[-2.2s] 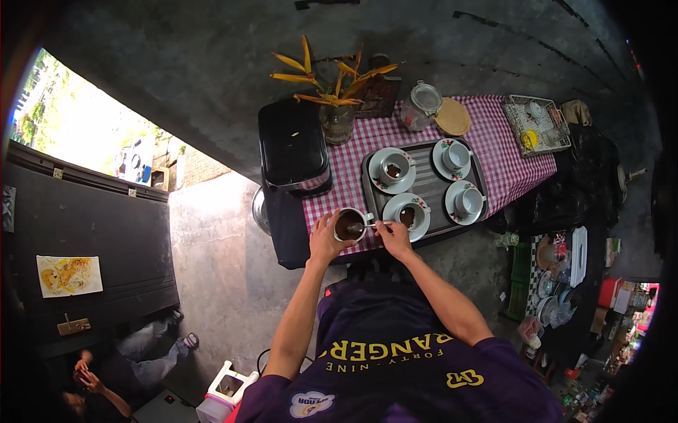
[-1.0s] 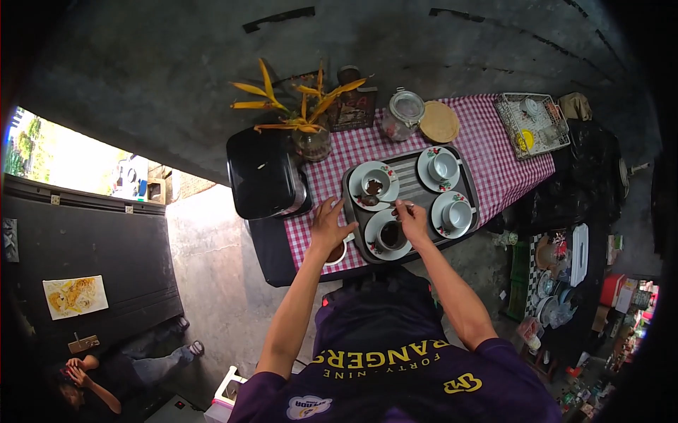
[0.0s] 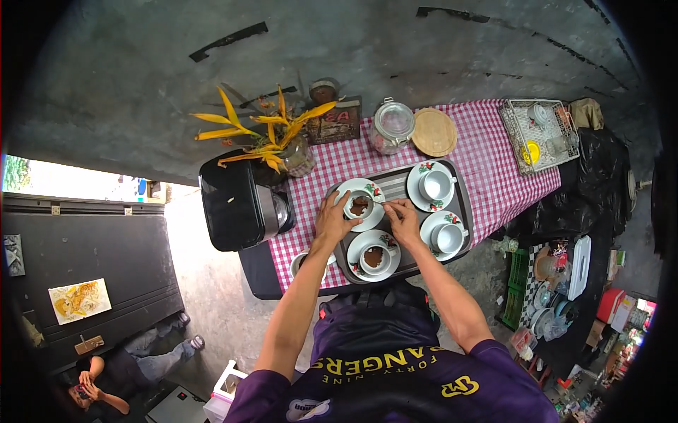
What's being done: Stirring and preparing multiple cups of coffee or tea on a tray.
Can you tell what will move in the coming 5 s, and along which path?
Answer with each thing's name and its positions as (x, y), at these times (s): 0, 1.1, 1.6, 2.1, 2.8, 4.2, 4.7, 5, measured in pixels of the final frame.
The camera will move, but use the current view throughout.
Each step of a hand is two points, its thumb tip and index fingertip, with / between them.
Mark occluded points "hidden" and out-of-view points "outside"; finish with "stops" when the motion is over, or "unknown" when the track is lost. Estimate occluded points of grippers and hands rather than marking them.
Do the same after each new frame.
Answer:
small metal spoon: (376, 204) (373, 201) (365, 210) (368, 215) (327, 267) (362, 230) (373, 207) (372, 210)
left hand: (361, 222)/(348, 191) (363, 223)/(349, 192) (361, 222)/(348, 191) (361, 222)/(345, 195) (320, 282)/(302, 248) (326, 246)/(315, 221) (355, 227)/(342, 195) (359, 227)/(344, 194)
right hand: (385, 207)/(385, 203) (375, 210)/(375, 206) (369, 223)/(365, 214) (374, 219)/(376, 215) (331, 267)/(333, 264) (369, 225)/(367, 232) (381, 209)/(381, 207) (377, 214)/(378, 210)

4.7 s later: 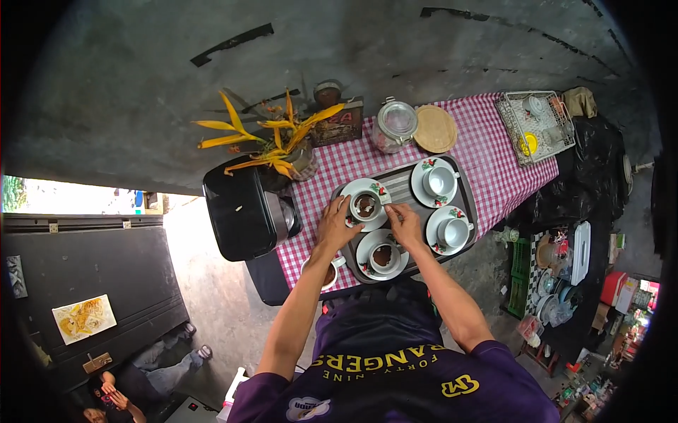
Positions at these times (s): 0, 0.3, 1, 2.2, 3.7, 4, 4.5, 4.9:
small metal spoon: (379, 206) (378, 209) (335, 268) (326, 269) (339, 269) (344, 265) (364, 252) (413, 227)
left hand: (362, 227)/(348, 196) (366, 227)/(349, 195) (329, 287)/(306, 255) (328, 282)/(307, 252) (327, 282)/(307, 253) (328, 283)/(307, 253) (327, 269)/(312, 243) (350, 253)/(343, 225)
right hand: (388, 207)/(387, 206) (384, 212)/(384, 208) (340, 271)/(340, 266) (332, 278)/(327, 270) (345, 267)/(349, 266) (354, 263)/(355, 267) (381, 251)/(375, 256) (429, 230)/(420, 234)

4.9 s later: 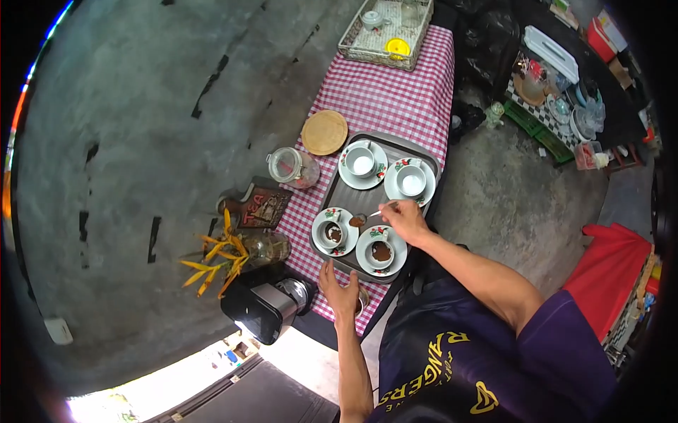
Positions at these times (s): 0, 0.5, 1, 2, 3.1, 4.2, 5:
small metal spoon: (370, 216) (379, 169) (375, 161) (377, 163) (377, 162) (374, 158) (379, 163)
left hand: (354, 274)/(331, 261) (365, 209)/(344, 194) (374, 187)/(347, 169) stops
right hand: (382, 206)/(383, 214) (391, 159)/(392, 168) (385, 154)/(386, 160) (386, 157)/(387, 162) (384, 157)/(384, 159) (383, 154)/(381, 155) (390, 154)/(391, 162)

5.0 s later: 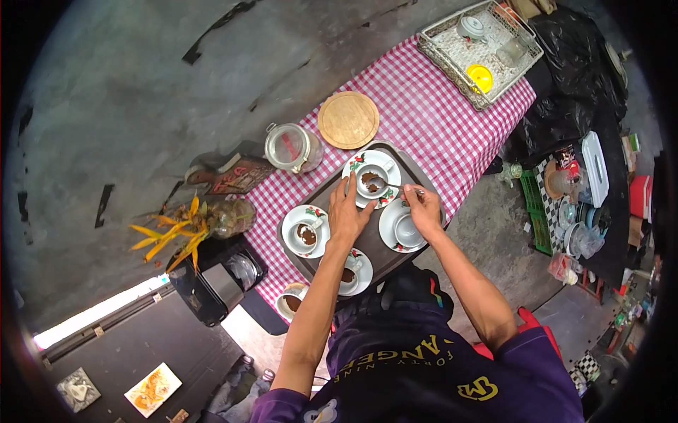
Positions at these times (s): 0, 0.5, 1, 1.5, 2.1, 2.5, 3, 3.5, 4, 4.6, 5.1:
small metal spoon: (389, 185) (354, 265) (305, 296) (308, 288) (307, 294) (307, 298) (312, 294) (320, 291) stops
left hand: (373, 202)/(354, 174) (315, 293)/(296, 278) (311, 308)/(283, 285) stops
right hand: (405, 186)/(401, 191) (365, 261)/(365, 266) (310, 300)/(310, 293) (315, 294)/(311, 288) (308, 295)/(303, 287) (316, 304)/(309, 299) (314, 294)/(321, 291) (326, 286)/(329, 292) stops

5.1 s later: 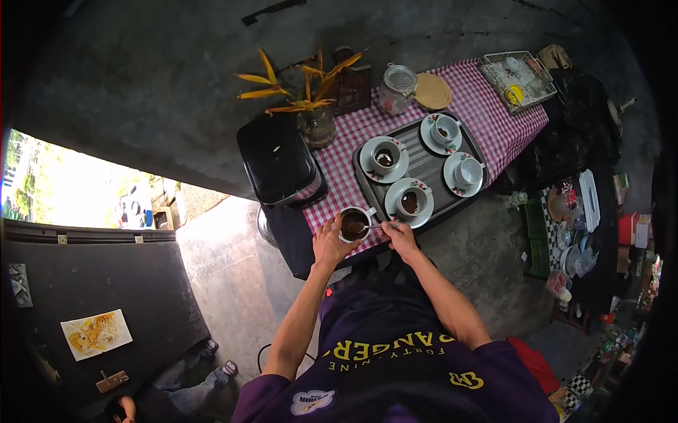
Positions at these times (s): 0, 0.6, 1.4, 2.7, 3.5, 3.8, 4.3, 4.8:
small metal spoon: (372, 227) (428, 181) (449, 143) (448, 141) stops
left hand: (360, 243)/(337, 210) (389, 206)/(373, 180) (444, 155)/(426, 130) stops
right hand: (383, 223)/(380, 229) (446, 177)/(439, 185) (457, 140)/(452, 145) (456, 137)/(451, 144) (457, 137)/(451, 142) (460, 136)/(453, 141) (461, 137)/(455, 143) (459, 133)/(453, 137)

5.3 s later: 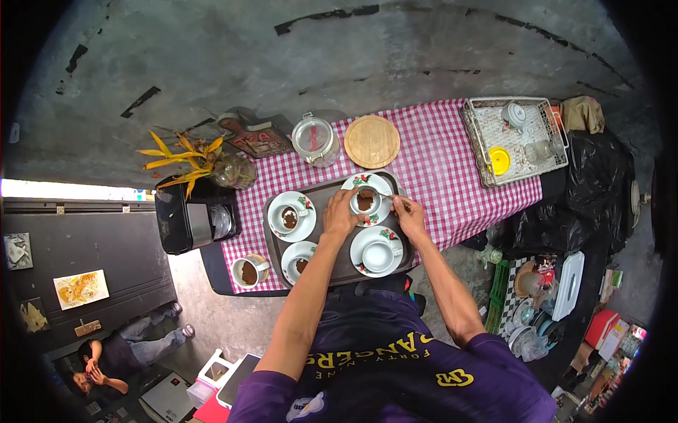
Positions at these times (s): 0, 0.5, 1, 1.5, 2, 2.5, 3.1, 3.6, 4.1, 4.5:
small metal spoon: (382, 197) (381, 199) (379, 201) (378, 204) (382, 200) (379, 200) (382, 204) (289, 252) (267, 262) (263, 262)
left hand: (366, 218)/(355, 187) (364, 218)/(354, 186) (364, 219)/(354, 187) (359, 225)/(341, 195) (311, 251)/(298, 230) (333, 247)/(324, 224) (331, 252)/(321, 231) (271, 278)/(252, 255) (262, 282)/(244, 253) (263, 282)/(244, 251)
right hand: (395, 197)/(389, 198) (392, 199)/(388, 199) (390, 203)/(386, 204) (392, 207)/(386, 207) (394, 209)/(392, 208) (390, 207)/(390, 205) (392, 210)/(388, 210) (301, 248)/(301, 252) (273, 262)/(278, 261) (264, 265)/(267, 259)

